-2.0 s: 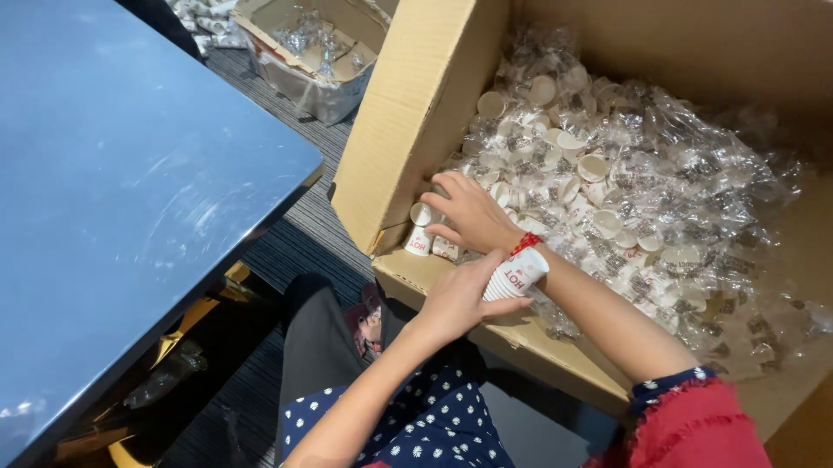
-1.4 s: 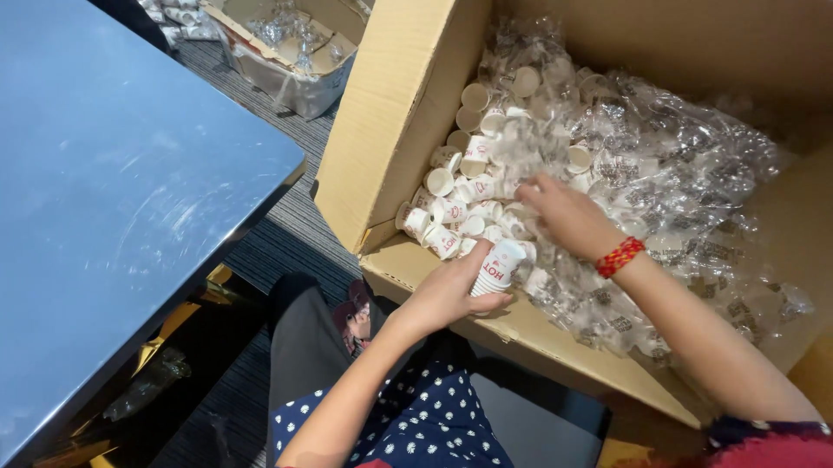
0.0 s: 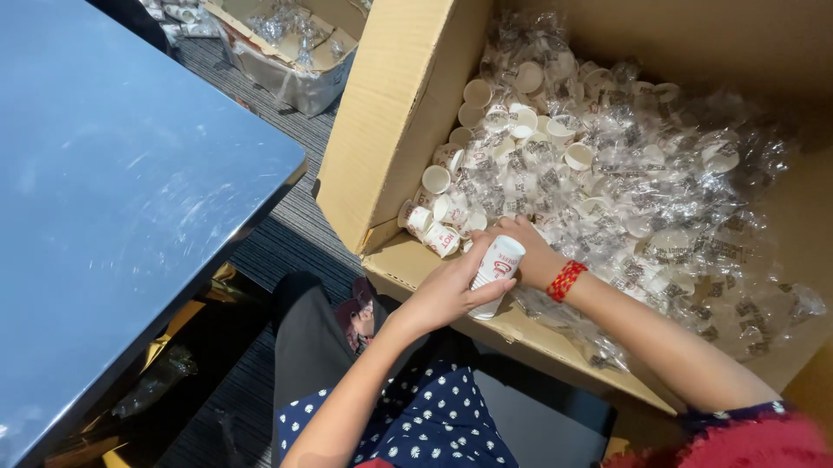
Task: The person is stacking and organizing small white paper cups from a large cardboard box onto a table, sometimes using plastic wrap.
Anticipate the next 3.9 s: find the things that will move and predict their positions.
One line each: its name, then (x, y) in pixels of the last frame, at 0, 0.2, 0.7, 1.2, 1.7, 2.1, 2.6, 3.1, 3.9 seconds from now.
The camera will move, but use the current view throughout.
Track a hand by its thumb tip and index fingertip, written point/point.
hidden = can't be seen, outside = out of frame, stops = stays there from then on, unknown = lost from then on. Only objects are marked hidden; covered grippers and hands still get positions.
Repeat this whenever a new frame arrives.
white paper cup: hidden (506, 227) (502, 248) (508, 249) (504, 250) hidden hidden hidden hidden
white paper cup: hidden hidden hidden hidden (527, 210) (515, 237) (516, 250) stops
left hand: (511, 286)/(500, 238) (512, 286)/(501, 241) (514, 278)/(487, 239) (513, 276)/(498, 247) (512, 276)/(496, 241) (517, 281)/(490, 220) (519, 284)/(504, 245) (512, 276)/(499, 233) (511, 286)/(509, 244)
right hand: (490, 269)/(474, 240) (519, 244)/(498, 218) (525, 265)/(500, 209) (539, 270)/(547, 254) (533, 225)/(532, 205) (523, 230)/(502, 204) (528, 309)/(522, 271) (590, 296)/(589, 294) (541, 233)/(526, 196)

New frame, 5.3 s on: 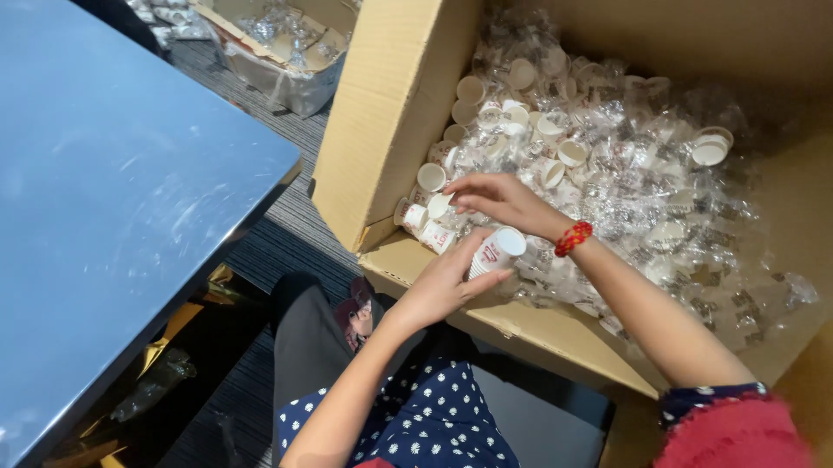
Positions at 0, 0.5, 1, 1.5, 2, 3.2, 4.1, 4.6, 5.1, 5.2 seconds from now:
white paper cup: hidden (445, 202) (522, 225) (495, 241) (499, 235) hidden hidden hidden hidden hidden
white paper cup: hidden hidden hidden hidden hidden hidden (451, 198) (519, 189) (506, 227) (501, 226)
left hand: (504, 273)/(495, 232) (501, 282)/(491, 242) (509, 277)/(498, 235) (508, 272)/(491, 225) (507, 265)/(494, 230) (507, 248)/(498, 218) (499, 247)/(492, 223) (504, 246)/(493, 220) (508, 263)/(488, 216) (510, 263)/(487, 212)
right hand: (461, 199)/(447, 188) (450, 208)/(447, 178) (529, 239)/(509, 210) (501, 246)/(478, 217) (471, 264)/(455, 230) (486, 262)/(474, 240) (475, 204)/(459, 187) (529, 193)/(511, 155) (504, 236)/(509, 214) (507, 223)/(503, 216)

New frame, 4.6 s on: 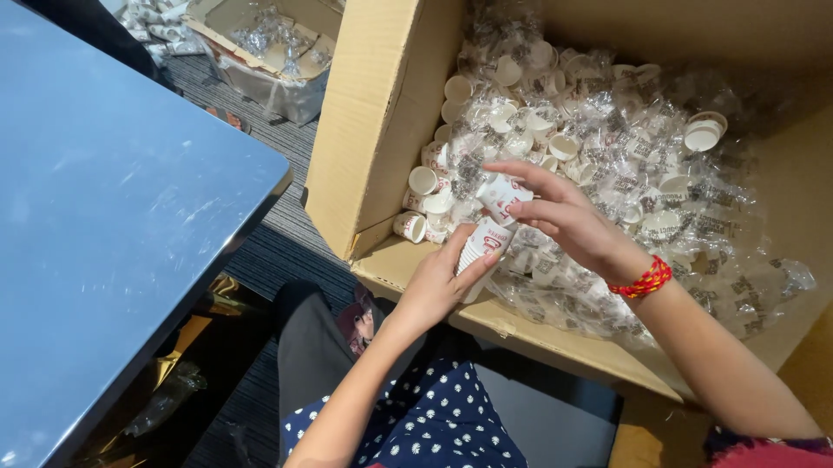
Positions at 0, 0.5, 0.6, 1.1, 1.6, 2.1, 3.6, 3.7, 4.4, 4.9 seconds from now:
white paper cup: (504, 199) (493, 236) (488, 235) (481, 228) (480, 230) (482, 229) hidden hidden hidden hidden
white paper cup: hidden hidden hidden hidden hidden (513, 182) (483, 224) (485, 222) hidden hidden
white paper cup: hidden hidden hidden hidden hidden hidden (518, 183) (518, 181) (482, 217) (485, 219)
left hand: (492, 256)/(481, 229) (497, 272)/(475, 225) (498, 272)/(474, 222) (482, 251)/(471, 217) (483, 254)/(473, 225) (481, 251)/(472, 223) stops
right hand: (514, 203)/(494, 165) (491, 246)/(496, 223) (494, 232)/(490, 225) (483, 264)/(480, 252) (494, 246)/(490, 242) (509, 187)/(516, 164) (526, 189)/(528, 152) (530, 184)/(527, 152) (490, 218)/(471, 192) (471, 256)/(459, 243)

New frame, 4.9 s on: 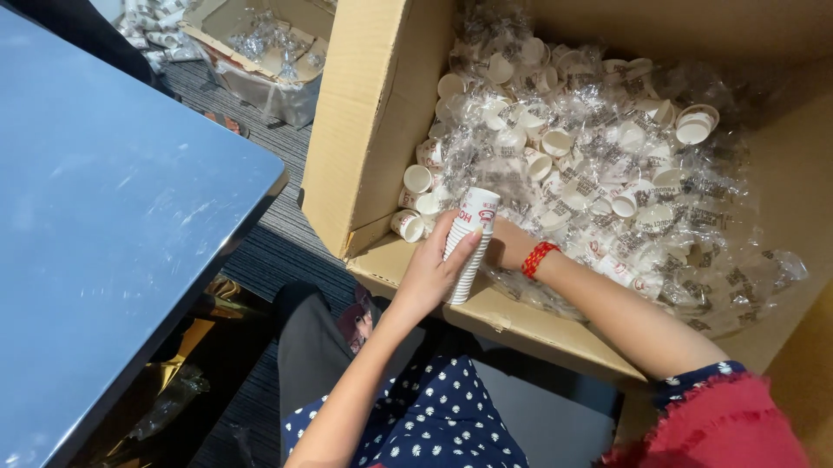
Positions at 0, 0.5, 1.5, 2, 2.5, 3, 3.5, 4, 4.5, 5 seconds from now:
stack of white paper cups: (469, 244) (468, 239) (456, 270) (111, 465) outside outside outside outside outside outside
white paper cup: hidden (506, 164) (487, 245) (120, 454) outside outside outside outside outside (302, 342)
left hand: (476, 234)/(470, 215) (474, 229)/(469, 209) (441, 323)/(420, 256) (154, 462)/(83, 453) outside outside outside outside outside outside
right hand: (471, 247)/(459, 235) (495, 180)/(498, 144) (443, 307)/(486, 217) outside/(48, 461) outside outside outside outside outside (288, 350)/(277, 296)

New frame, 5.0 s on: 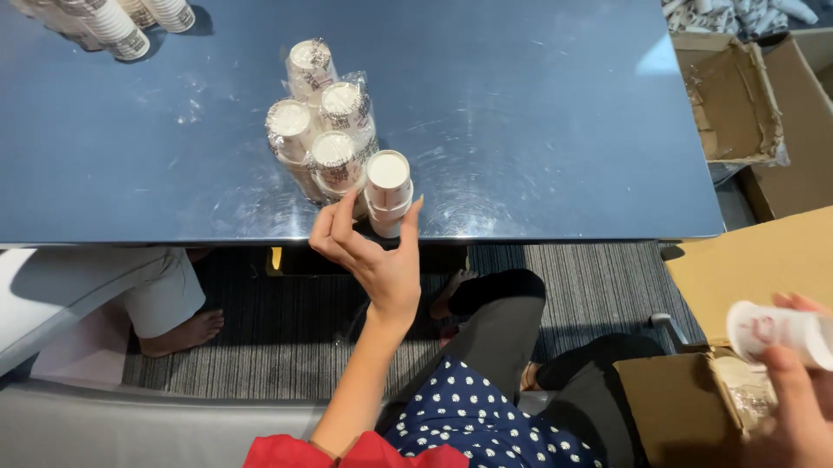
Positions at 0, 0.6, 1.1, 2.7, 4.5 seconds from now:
stack of white paper cups: (388, 194) (385, 189) (363, 191) (410, 182) (410, 182)
left hand: (422, 203)/(347, 190) (414, 188)/(356, 171) (402, 197)/(352, 174) (525, 321)/(530, 320) (577, 333)/(583, 308)
right hand: (757, 327)/(807, 291) (536, 258)/(571, 199) (364, 189)/(371, 147) outside unknown

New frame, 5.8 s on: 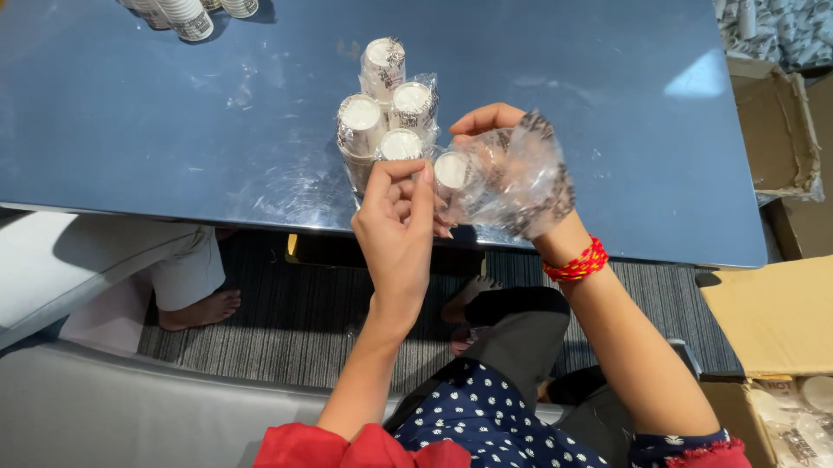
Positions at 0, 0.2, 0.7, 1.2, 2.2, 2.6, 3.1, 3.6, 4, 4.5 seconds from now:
stack of white paper cups: (450, 185) (450, 185) (448, 197) (451, 203) (474, 219) (472, 214) (477, 224) stops
clear printed plastic sleeve: (512, 179) (483, 215) (473, 157) (465, 158) (472, 207) (476, 204) (480, 215) (479, 218) stops
left hand: (431, 172)/(431, 169) (429, 182)/(427, 180) (426, 209)/(423, 171) (424, 222)/(426, 187) (494, 246)/(438, 191) (482, 233)/(461, 204) (502, 259)/(445, 186) (487, 245)/(462, 208) (477, 273)/(437, 203) (490, 244)/(466, 207)
right hand: (459, 140)/(458, 131) (460, 147)/(454, 136) (463, 156)/(455, 143) (451, 188)/(447, 173) (442, 247)/(476, 213) (453, 245)/(504, 181) (440, 241)/(462, 212) (454, 247)/(508, 177) (434, 244)/(453, 220) (475, 259)/(507, 201)

